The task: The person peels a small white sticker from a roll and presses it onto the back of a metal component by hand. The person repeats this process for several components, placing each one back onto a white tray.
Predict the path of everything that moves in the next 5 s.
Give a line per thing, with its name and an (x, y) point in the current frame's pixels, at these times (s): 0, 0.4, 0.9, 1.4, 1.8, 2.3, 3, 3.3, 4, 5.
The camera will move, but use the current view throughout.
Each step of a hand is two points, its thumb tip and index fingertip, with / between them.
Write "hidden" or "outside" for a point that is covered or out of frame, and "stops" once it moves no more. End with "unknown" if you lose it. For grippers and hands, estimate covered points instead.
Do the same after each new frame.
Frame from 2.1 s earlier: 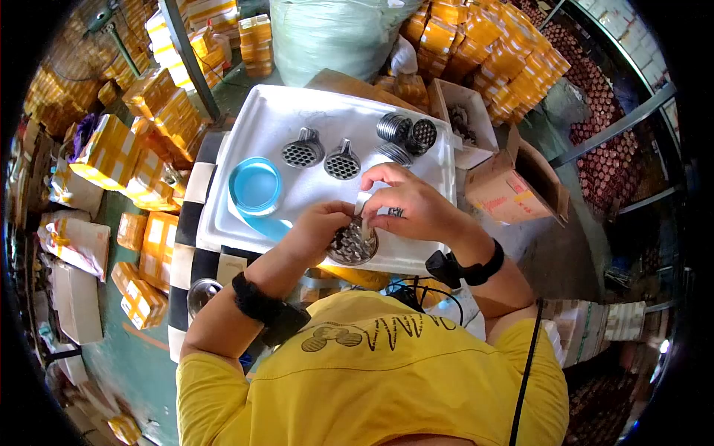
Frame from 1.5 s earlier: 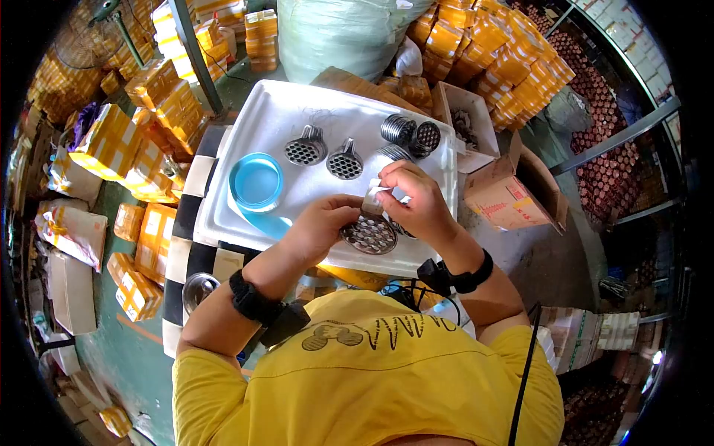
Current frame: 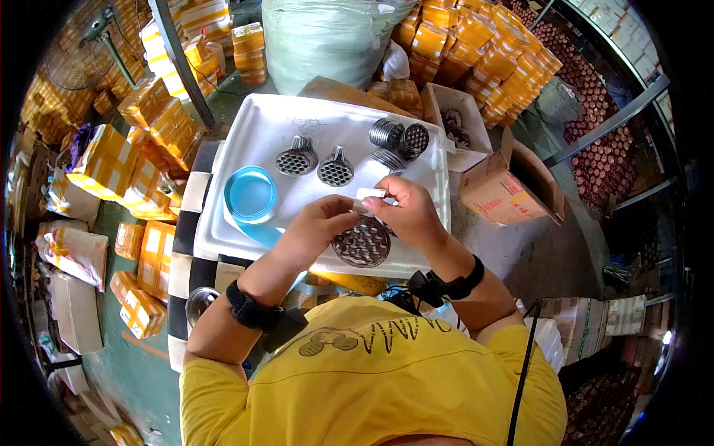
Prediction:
round perforated metal component: (361, 242) (357, 236) (365, 242) (361, 239) (368, 245) (419, 237) (403, 223) stops
small white sticker: (368, 198) (361, 194) (367, 205) (365, 200) (370, 206) (427, 211) (412, 207) stops
left hand: (357, 214)/(362, 212) (350, 210)/(352, 210) (361, 219)/(363, 218) (357, 210)/(357, 212) (370, 213)/(364, 216) (341, 206)/(340, 206) (305, 285)/(305, 280) (328, 279)/(331, 270) (266, 228)/(294, 251) (284, 222)/(302, 226)
right hand: (367, 201)/(371, 198) (358, 210)/(361, 204) (371, 200)/(371, 199) (369, 213)/(370, 211) (372, 203)/(371, 202) (429, 206)/(429, 205) (359, 234)/(357, 228) (322, 226)/(317, 230) (313, 238)/(304, 226) (313, 231)/(313, 227)

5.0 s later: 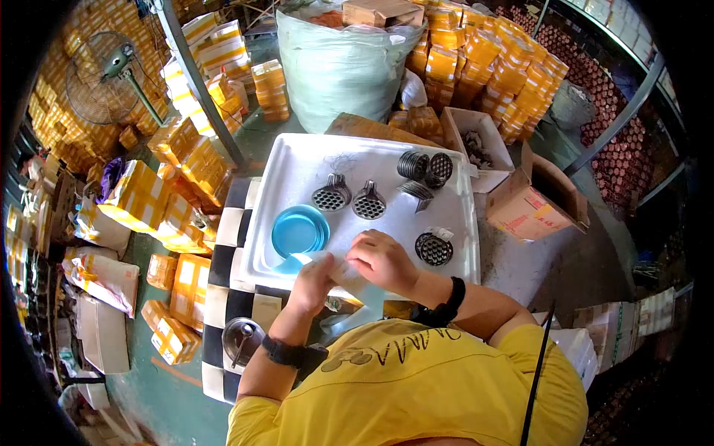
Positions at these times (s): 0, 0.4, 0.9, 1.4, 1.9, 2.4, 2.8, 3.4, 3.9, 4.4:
round perforated metal component: hidden hidden hidden hidden hidden hidden (370, 199) (400, 295) (395, 290) (394, 285)
small white sticker: (349, 275) (354, 275) (355, 280) (421, 225) (468, 245) (486, 248) (480, 238) (425, 255) (416, 258) (414, 256)
left hand: (326, 255)/(342, 257) (334, 252)/(351, 255) (338, 259)/(348, 260) (324, 271)/(314, 276) (370, 201)/(355, 194) (365, 193)/(357, 188) (366, 178)/(365, 177) (403, 273)/(410, 267) (398, 269)/(405, 263) (394, 263)/(400, 260)
right hand: (354, 261)/(354, 257) (360, 261)/(359, 255) (364, 269)/(363, 266) (433, 236)/(441, 226) (477, 258)/(482, 241) (493, 260)/(495, 246) (488, 250)/(486, 241) (438, 256)/(427, 242) (429, 258)/(416, 244) (428, 258)/(416, 241)

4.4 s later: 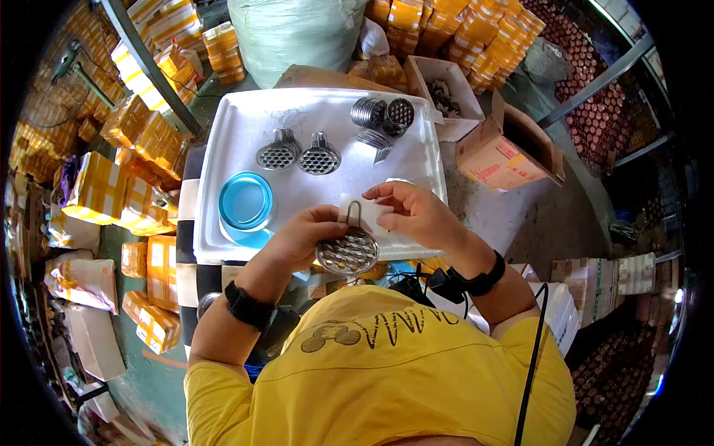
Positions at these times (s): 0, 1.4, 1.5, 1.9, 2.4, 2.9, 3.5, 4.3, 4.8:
round perforated metal component: (347, 250) (351, 222) (350, 222) (350, 222) (345, 223) (346, 237) (349, 237) (354, 244) (352, 247)
small white sticker: (365, 215) (333, 179) (331, 179) (328, 179) (328, 175) (338, 186) (341, 189) (344, 201) (352, 201)
left hand: (344, 225)/(352, 220) (318, 204)/(331, 191) (318, 205)/(330, 192) (320, 203)/(331, 194) (320, 194)/(325, 190) (323, 206)/(329, 203) (331, 211)/(329, 209) (347, 216)/(342, 216) (350, 206)/(345, 206)
right hand: (381, 217)/(366, 197) (332, 174)/(342, 168) (330, 176)/(340, 169) (328, 177)/(335, 169) (329, 184)/(329, 171) (332, 193)/(328, 180) (336, 191)/(347, 189) (347, 197)/(351, 195) (359, 202)/(358, 201)

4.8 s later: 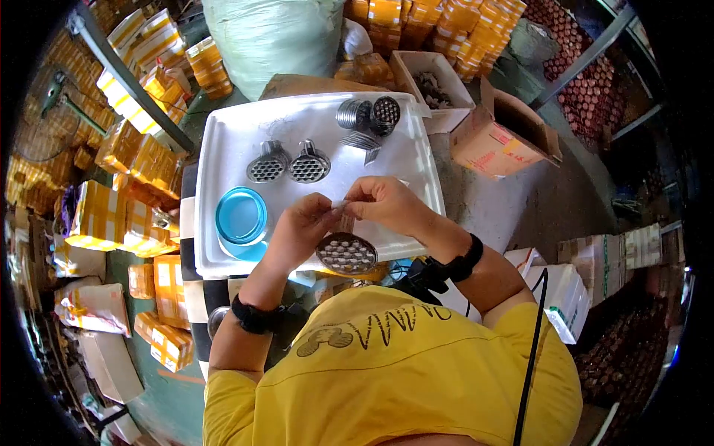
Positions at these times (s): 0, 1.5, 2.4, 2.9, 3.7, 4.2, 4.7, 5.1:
round perforated metal component: (347, 252) (385, 209) stops
round perforated metal component: hidden hidden hidden hidden (290, 201) (287, 241) (314, 255) (310, 249)
small white sticker: (341, 207) (378, 189) (378, 189) hidden hidden hidden hidden hidden
small white sticker: hidden (282, 249) (273, 247) (376, 182) (390, 187) (329, 190) (326, 207) (330, 206)
left hand: (338, 213)/(334, 213) (311, 281)/(314, 271) (252, 235)/(270, 227) (292, 187)/(294, 192) (282, 203)/(282, 192) (278, 225)/(285, 219) (310, 237)/(317, 227) (305, 232)/(314, 220)
right hand: (347, 208)/(346, 207) (285, 238)/(282, 229) (290, 245)/(289, 244) (392, 194)/(402, 183) (403, 192)/(398, 181) (347, 195)/(333, 175) (343, 209)/(323, 187) (347, 210)/(327, 189)

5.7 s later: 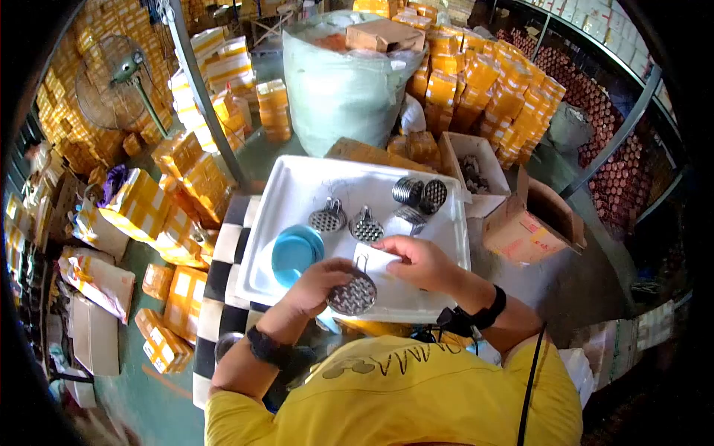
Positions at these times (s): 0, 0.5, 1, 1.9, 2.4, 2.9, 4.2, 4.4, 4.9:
round perforated metal component: (351, 293) (352, 295) (353, 291) (366, 303) (375, 297) (373, 297) (376, 295) (376, 293) (383, 299)
left hand: (350, 277)/(359, 268) (352, 279)/(361, 271) (351, 275)/(360, 268) (364, 281)/(373, 279) (364, 281)/(376, 275) (363, 279)/(373, 275) (364, 273)/(371, 270) (371, 280)/(373, 268) (377, 283)/(381, 278)
right hand: (390, 267)/(377, 248) (389, 269)/(374, 249) (388, 267)/(376, 246) (401, 278)/(390, 281) (382, 261)/(381, 255) (379, 261)/(379, 256) (375, 258)/(376, 253) (379, 255)/(382, 253) (383, 271)/(384, 271)

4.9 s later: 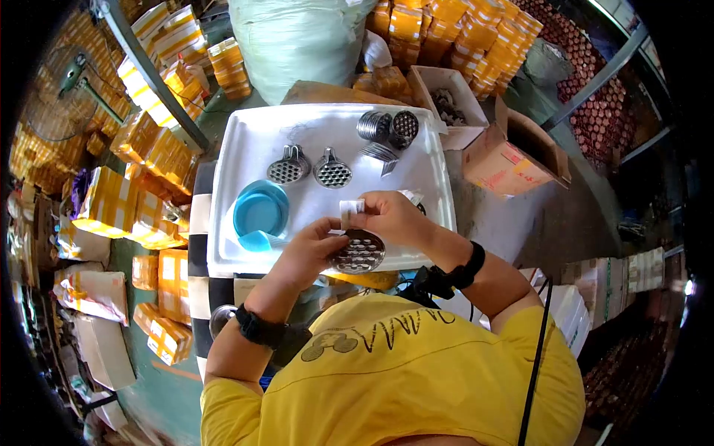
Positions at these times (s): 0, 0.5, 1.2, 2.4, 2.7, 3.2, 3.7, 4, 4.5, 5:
round perforated metal component: (357, 251) (367, 274) (408, 227) (402, 216) stops
small white sticker: (351, 211) (368, 240) hidden (407, 198) (407, 198) (407, 198) (407, 198) (407, 198) hidden hidden
small white sticker: hidden hidden hidden hidden hidden (299, 254) (303, 252) (319, 234) (409, 204) (429, 210)
left hand: (345, 235)/(350, 228) (371, 252)/(367, 252) (307, 238)/(310, 245) (308, 278)/(303, 263) (277, 261)/(299, 264) (282, 242)/(296, 235) (282, 234)/(297, 229) (277, 236)/(285, 237) (326, 173)/(313, 191) (321, 175)/(315, 176)
right hand: (350, 220)/(352, 219) (375, 241)/(375, 237) (411, 204)/(407, 195) (295, 250)/(292, 241) (308, 251)/(293, 235) (305, 247)/(301, 228) (307, 234)/(305, 231) (341, 225)/(340, 221) (423, 206)/(430, 196) (446, 215)/(446, 207)

